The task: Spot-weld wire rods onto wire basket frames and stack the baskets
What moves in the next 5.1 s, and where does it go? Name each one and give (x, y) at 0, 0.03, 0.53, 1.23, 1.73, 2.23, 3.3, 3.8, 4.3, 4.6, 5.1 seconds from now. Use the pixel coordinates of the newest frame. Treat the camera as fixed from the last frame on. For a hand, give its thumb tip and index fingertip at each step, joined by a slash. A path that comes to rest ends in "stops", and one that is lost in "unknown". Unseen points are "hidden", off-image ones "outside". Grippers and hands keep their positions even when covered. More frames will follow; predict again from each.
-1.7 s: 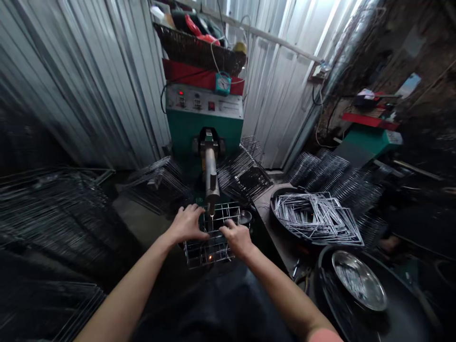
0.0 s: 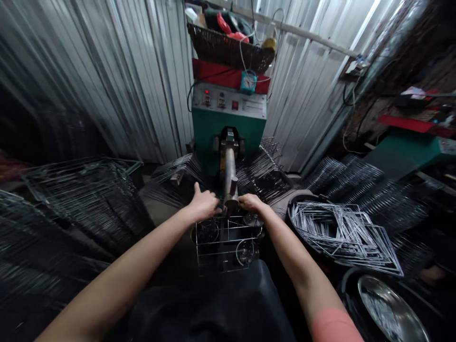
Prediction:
rectangular wire grid frame: (227, 237) (227, 237) (233, 242) (211, 250) (211, 273) (211, 277) (225, 313) (236, 291) (225, 322) (219, 328) (219, 321)
wire basket panel with long rods: (224, 244) (225, 244) (202, 290) outside hidden hidden hidden hidden hidden hidden hidden
wire basket panel with long rods: hidden hidden hidden hidden (34, 326) (29, 327) (214, 316) (216, 318) (218, 320) outside (217, 337)
short wire rods: hidden hidden hidden hidden hidden hidden hidden (346, 248) (379, 310) hidden hidden
left hand: (221, 208)/(218, 209) (220, 212)/(217, 212) (179, 275)/(174, 286) outside (68, 337)/(58, 340) outside (196, 326)/(185, 286) unknown
right hand: (238, 203)/(238, 204) (238, 203)/(238, 204) (239, 222)/(246, 226) (212, 247)/(216, 252) (215, 275)/(221, 278) (216, 278)/(222, 283) (266, 319)/(271, 327) (340, 243)/(338, 241) (372, 312)/(355, 291) (274, 333)/(266, 331) (266, 313)/(260, 312)

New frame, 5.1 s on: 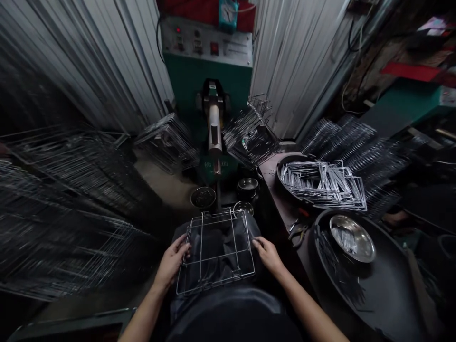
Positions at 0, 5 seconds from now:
wire basket panel with long rods: (214, 255) (205, 251)
left hand: (191, 242)/(188, 234) (175, 226)/(182, 225)
right hand: (252, 239)/(248, 240) (246, 230)/(243, 225)

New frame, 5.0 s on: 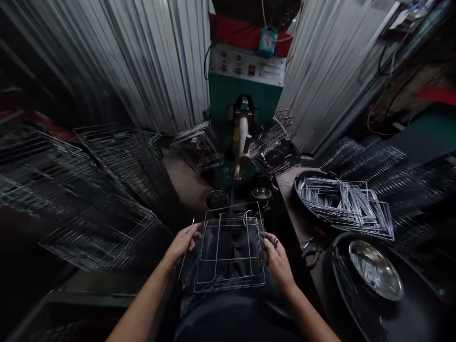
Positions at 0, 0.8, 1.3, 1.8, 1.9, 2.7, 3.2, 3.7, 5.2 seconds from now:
wire basket panel with long rods: (222, 253) (229, 256) (227, 256) (178, 207) (198, 208) (220, 211) (227, 246) (230, 251) (230, 253)
left hand: (198, 224)/(202, 224) (208, 237)/(204, 227) (207, 242)/(202, 231) (163, 200)/(159, 184) (166, 199)/(168, 187) (177, 207)/(188, 196) (210, 226)/(207, 219) (210, 232)/(206, 222) (208, 232)/(205, 222)
right hand: (265, 238)/(261, 233) (260, 246)/(258, 234) (259, 249)/(256, 238) (258, 238)/(251, 232) (247, 239)/(241, 230) (252, 231)/(243, 235) (257, 234)/(256, 220) (258, 237)/(257, 221) (259, 242)/(257, 228)

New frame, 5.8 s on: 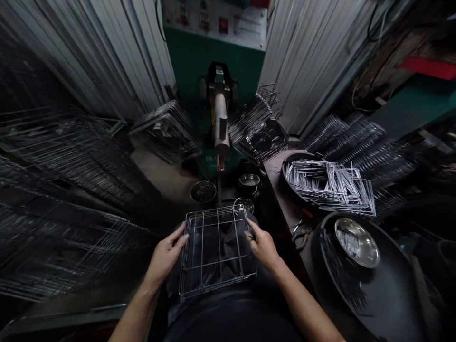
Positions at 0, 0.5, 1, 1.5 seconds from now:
left hand: (189, 234)/(187, 222) (189, 235)/(188, 222) (192, 235)/(190, 223) (191, 243)/(186, 230)

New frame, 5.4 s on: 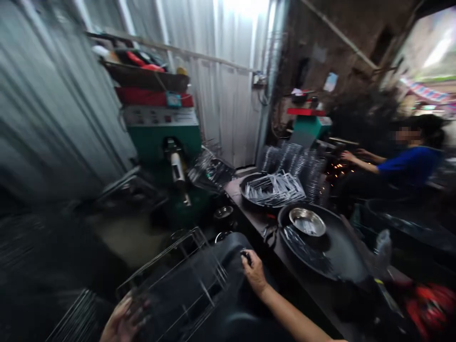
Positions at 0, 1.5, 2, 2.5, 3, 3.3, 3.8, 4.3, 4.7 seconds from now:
rectangular wire grid frame: (175, 283) (169, 230) (168, 229) (169, 227) (167, 227) (168, 225) stops
wire basket panel with long rods: (170, 283) (162, 231) (162, 230) (163, 228) (161, 228) (162, 226) (160, 224) stops
short wire rods: (246, 256) (190, 220) (187, 222) (187, 220) (186, 216) (187, 214) (184, 214) (186, 208) (191, 212)
left hand: (124, 297)/(136, 291) (180, 229)/(179, 211) (177, 231)/(178, 211) (175, 230)/(179, 209) (176, 226)/(178, 206) (176, 223)/(178, 204) (173, 223)/(178, 204) (175, 215)/(177, 198) (176, 215)/(176, 199)
right hand: (243, 257)/(238, 254) (188, 227)/(185, 222) (185, 226)/(183, 225) (185, 223)/(182, 224) (183, 221)/(181, 219) (183, 219)/(182, 218) (182, 218)/(179, 218) (183, 211)/(181, 211) (188, 213)/(187, 211)

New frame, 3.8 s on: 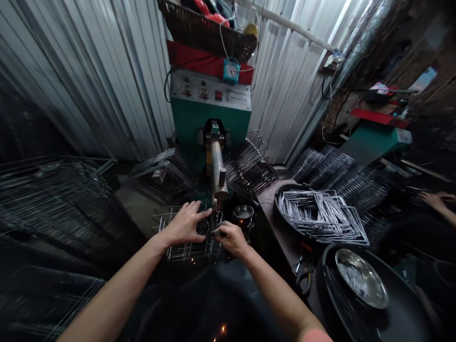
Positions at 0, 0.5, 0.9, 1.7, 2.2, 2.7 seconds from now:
short wire rods: (217, 231) (219, 222) (223, 227) (222, 215) (246, 279) (258, 276)
left hand: (201, 237)/(210, 211) (205, 227)/(210, 204) (206, 227)/(209, 204) (209, 216)/(208, 197) (209, 225)/(209, 203) (210, 227)/(208, 204)
right hand: (213, 237)/(210, 236) (215, 225)/(212, 224) (220, 228)/(218, 225) (221, 216)/(220, 216) (247, 275)/(243, 277) (259, 277)/(255, 274)

